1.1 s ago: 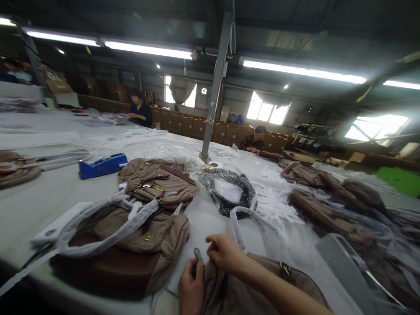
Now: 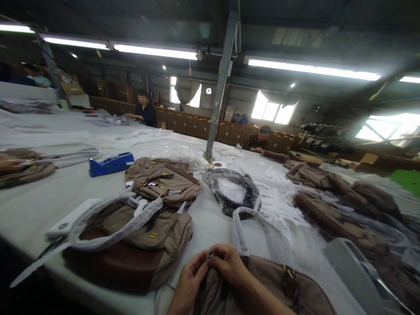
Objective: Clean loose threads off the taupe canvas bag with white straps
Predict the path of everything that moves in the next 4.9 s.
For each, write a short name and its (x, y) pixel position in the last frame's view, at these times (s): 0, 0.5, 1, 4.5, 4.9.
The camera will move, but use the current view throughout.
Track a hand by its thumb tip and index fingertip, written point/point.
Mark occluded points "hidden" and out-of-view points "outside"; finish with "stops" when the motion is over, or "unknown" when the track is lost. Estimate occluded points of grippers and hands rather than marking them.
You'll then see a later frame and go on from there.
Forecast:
taupe canvas bag with white straps: (259, 288) (261, 288) (267, 298) hidden hidden
small white protective sleeve: hidden hidden hidden (302, 240) (270, 242)
left hand: (208, 262)/(207, 253) (208, 271)/(210, 264) (209, 261)/(210, 261) unknown
right hand: (209, 261)/(207, 260) (208, 254)/(206, 257) (216, 245)/(214, 253) (302, 234)/(298, 241) (270, 240)/(270, 244)

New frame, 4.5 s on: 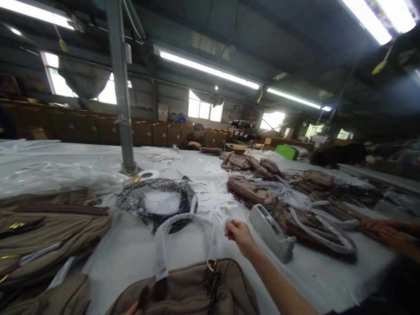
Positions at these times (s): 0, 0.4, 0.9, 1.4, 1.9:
small white protective sleeve: (228, 227) (198, 248) (154, 270) (136, 303) (128, 310)
right hand: (226, 222)/(226, 228) (196, 248)/(200, 249) (149, 270)/(155, 269) (138, 294)/(137, 297) (140, 302)/(137, 303)

